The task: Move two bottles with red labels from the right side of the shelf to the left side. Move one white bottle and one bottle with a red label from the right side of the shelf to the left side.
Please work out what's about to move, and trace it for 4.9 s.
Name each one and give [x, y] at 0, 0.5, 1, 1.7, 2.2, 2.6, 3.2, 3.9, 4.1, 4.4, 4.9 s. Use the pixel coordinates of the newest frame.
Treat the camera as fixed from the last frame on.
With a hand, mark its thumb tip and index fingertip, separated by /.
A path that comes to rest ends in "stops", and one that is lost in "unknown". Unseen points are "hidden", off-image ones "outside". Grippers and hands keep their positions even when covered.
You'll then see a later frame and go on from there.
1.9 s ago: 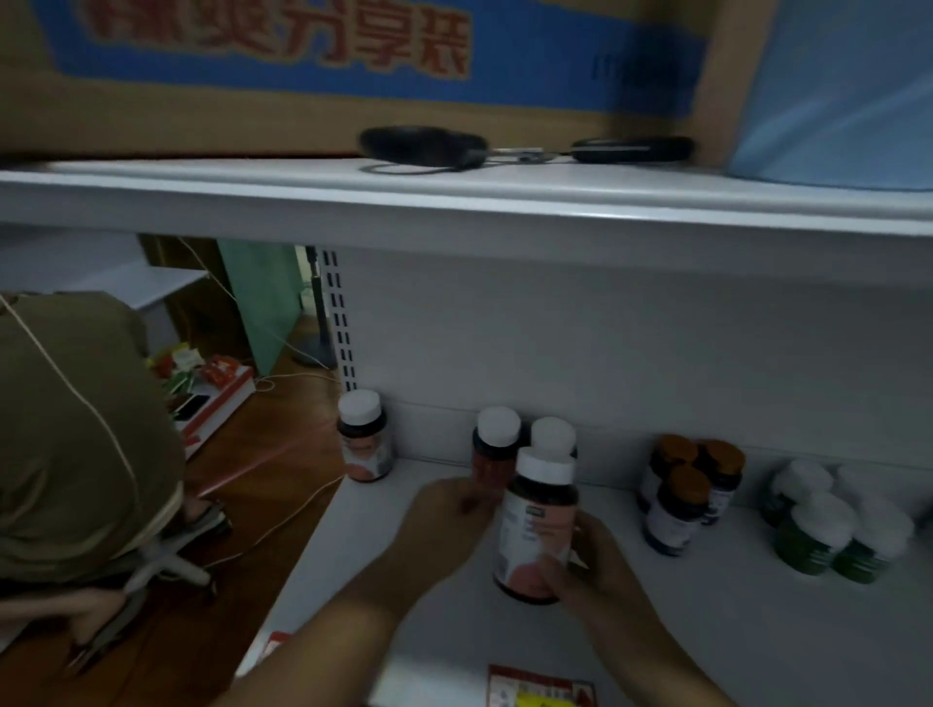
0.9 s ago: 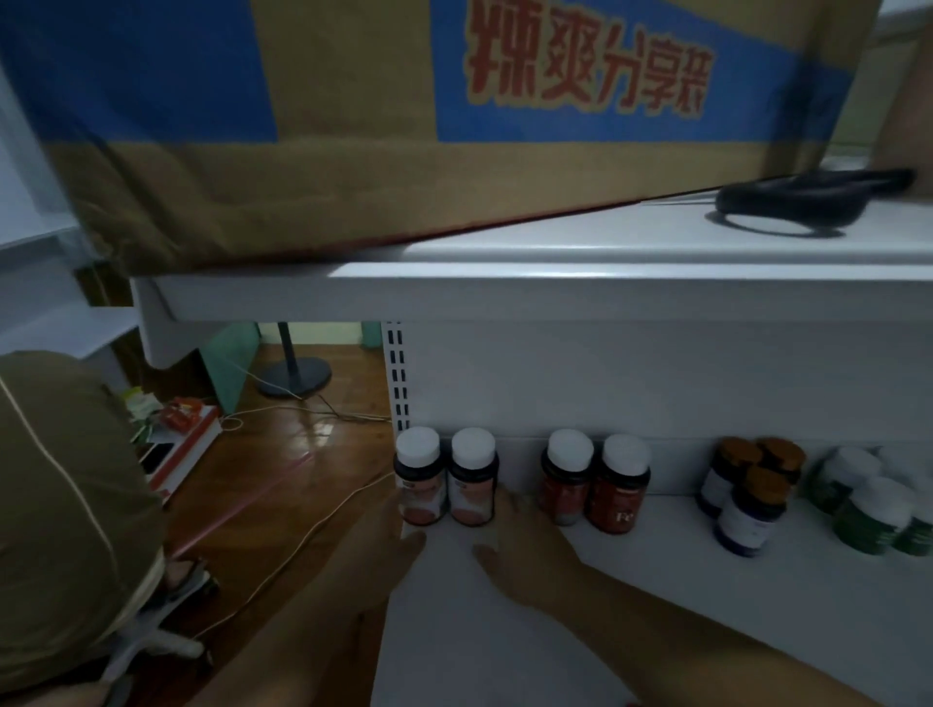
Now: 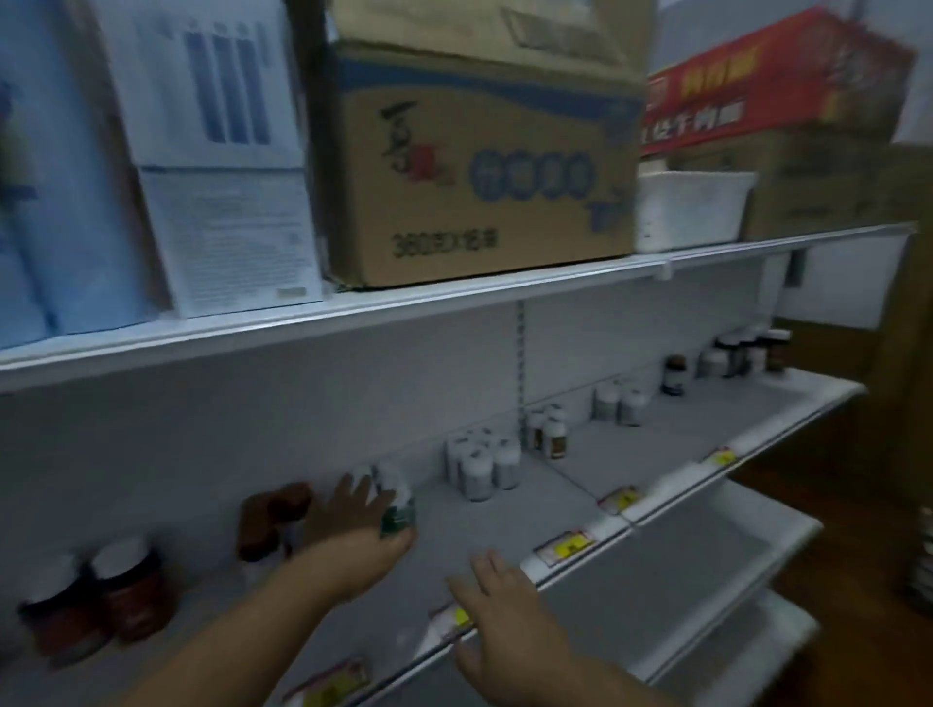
small white bottle with orange label: hidden [753, 362] [753, 362] [753, 362] [753, 362] [753, 363] [741, 376] [705, 437] [673, 444] [620, 447] [590, 451]
red-label bottle with white cap: [778, 350] [778, 350] [778, 350] [778, 350] [778, 350] [780, 347] [774, 357] [748, 399] [728, 402] [690, 387] [662, 393]
left hand: [419, 517]/[398, 479] [750, 459]/[730, 431] [803, 403]/[784, 394] [797, 365]/[776, 355] [759, 349]/[755, 352] [781, 363]/[763, 361] [757, 367]/[758, 364] [754, 426]/[731, 417] [722, 433]/[698, 422] [655, 435]/[623, 413] [616, 428]/[600, 411]

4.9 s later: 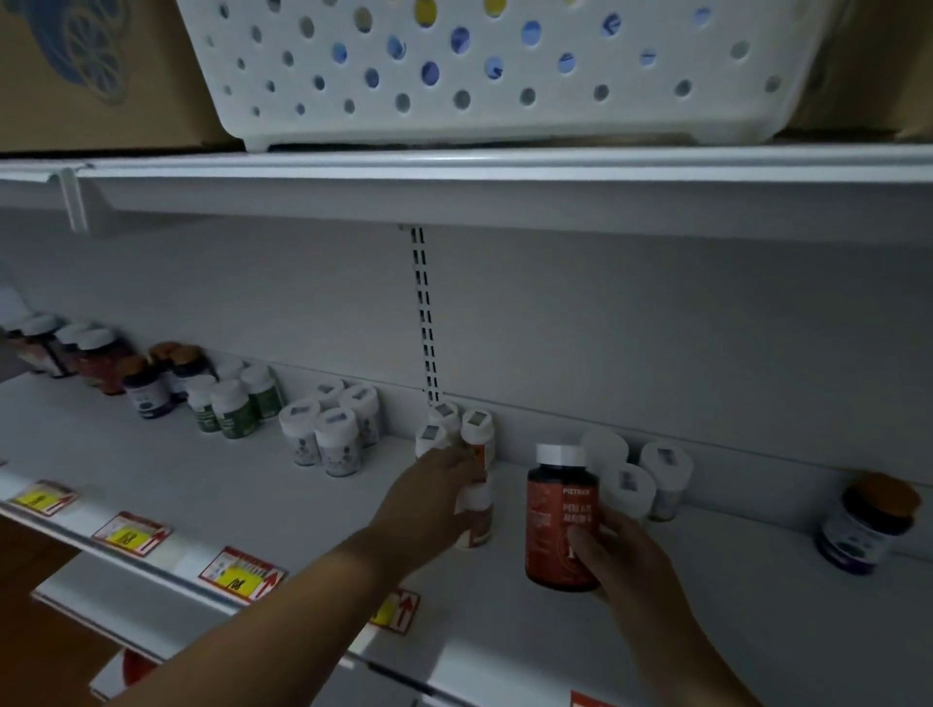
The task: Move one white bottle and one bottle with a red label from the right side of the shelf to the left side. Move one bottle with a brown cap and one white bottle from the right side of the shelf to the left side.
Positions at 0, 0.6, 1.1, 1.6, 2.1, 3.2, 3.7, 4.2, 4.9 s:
small white bottle with orange label: [475, 510] [475, 453] [469, 467] stops
red-label bottle with white cap: [561, 518] [513, 484] [178, 462] [58, 436] [36, 390] [56, 371] stops
left hand: [480, 507]/[487, 465] [479, 443]/[477, 417] [137, 468]/[148, 448] [19, 443]/[38, 423] [17, 395]/[16, 378] [71, 390]/[131, 341] [246, 690]/[342, 610] outside/[837, 657] [883, 569]/[825, 522]
right hand: [561, 531]/[570, 510] [505, 517]/[521, 474] [170, 488]/[188, 459] [18, 457]/[71, 429] outside/[45, 387] [17, 473]/[84, 415] outside outside outside

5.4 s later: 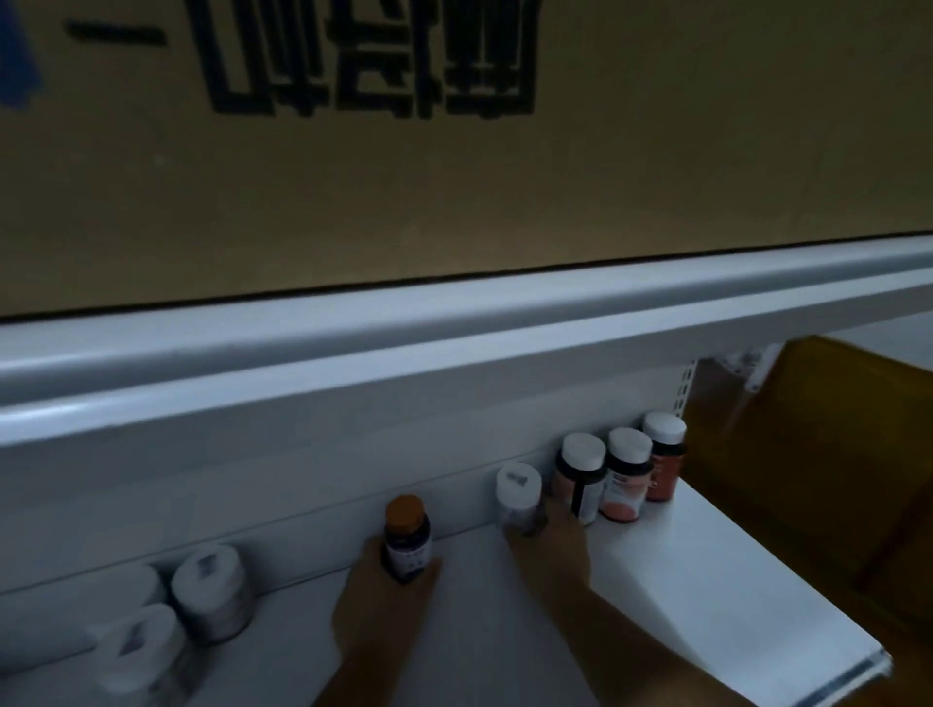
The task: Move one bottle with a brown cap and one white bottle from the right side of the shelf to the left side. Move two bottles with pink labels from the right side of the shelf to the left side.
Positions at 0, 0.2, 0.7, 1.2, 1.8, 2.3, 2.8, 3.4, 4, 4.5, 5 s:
purple bottle with brown cap: [407, 536] [405, 532] [401, 573] outside outside outside outside outside outside stops
wide white bottle: [518, 497] [499, 509] [515, 554] [249, 636] [174, 659] hidden hidden hidden hidden [223, 635] [223, 635]
left hand: [435, 556]/[407, 549] [439, 552]/[408, 549] [411, 587]/[417, 596] outside outside outside unknown
right hand: [501, 525]/[528, 497] [484, 540]/[508, 518] [539, 538]/[502, 555] [222, 656]/[232, 618] [126, 653]/[146, 620] outside unknown

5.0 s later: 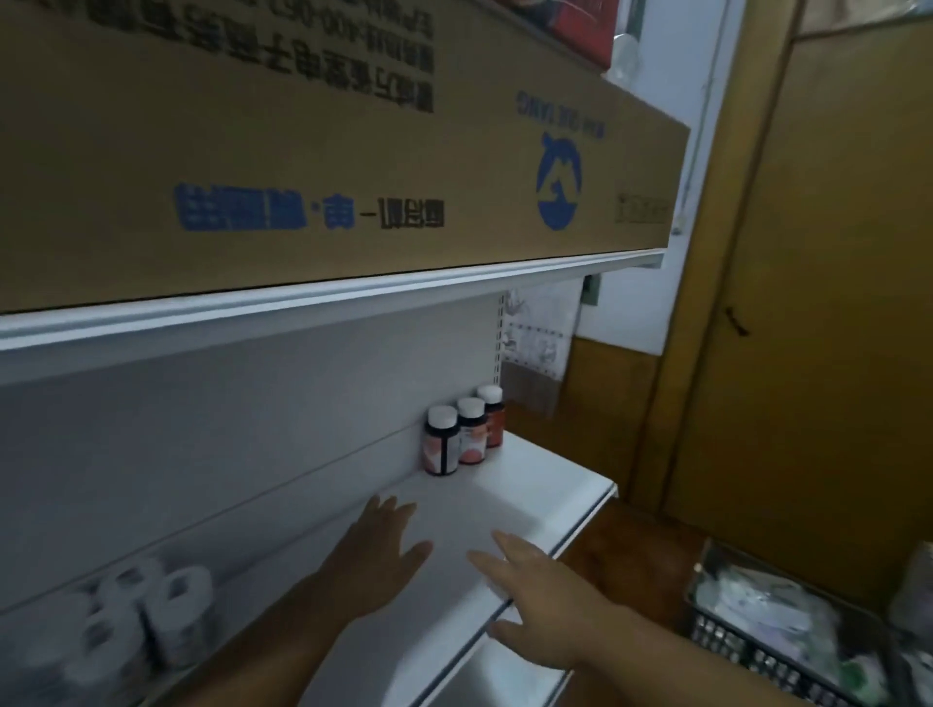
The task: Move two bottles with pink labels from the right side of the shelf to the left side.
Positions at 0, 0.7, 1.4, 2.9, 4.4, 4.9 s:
left hand: [429, 535]/[412, 493] [459, 477]/[437, 453] [467, 464]/[439, 452] unknown
right hand: [481, 617]/[463, 537] [492, 483]/[499, 450] [462, 448]/[469, 438] unknown

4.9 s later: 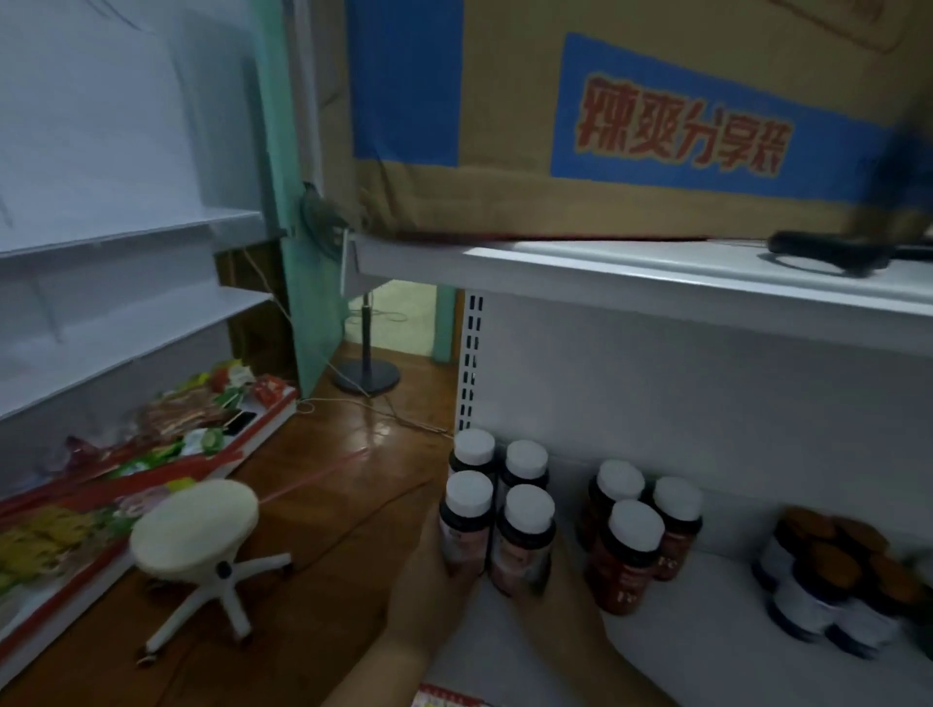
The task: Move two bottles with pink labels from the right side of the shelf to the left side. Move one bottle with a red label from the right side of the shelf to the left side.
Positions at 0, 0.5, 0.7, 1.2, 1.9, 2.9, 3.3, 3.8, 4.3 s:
pink-label bottle with white cap: [473, 558] [463, 514] hidden hidden hidden hidden hidden hidden hidden
right hand: [494, 572]/[517, 527] [509, 586]/[541, 529] [573, 682]/[571, 597] outside unknown

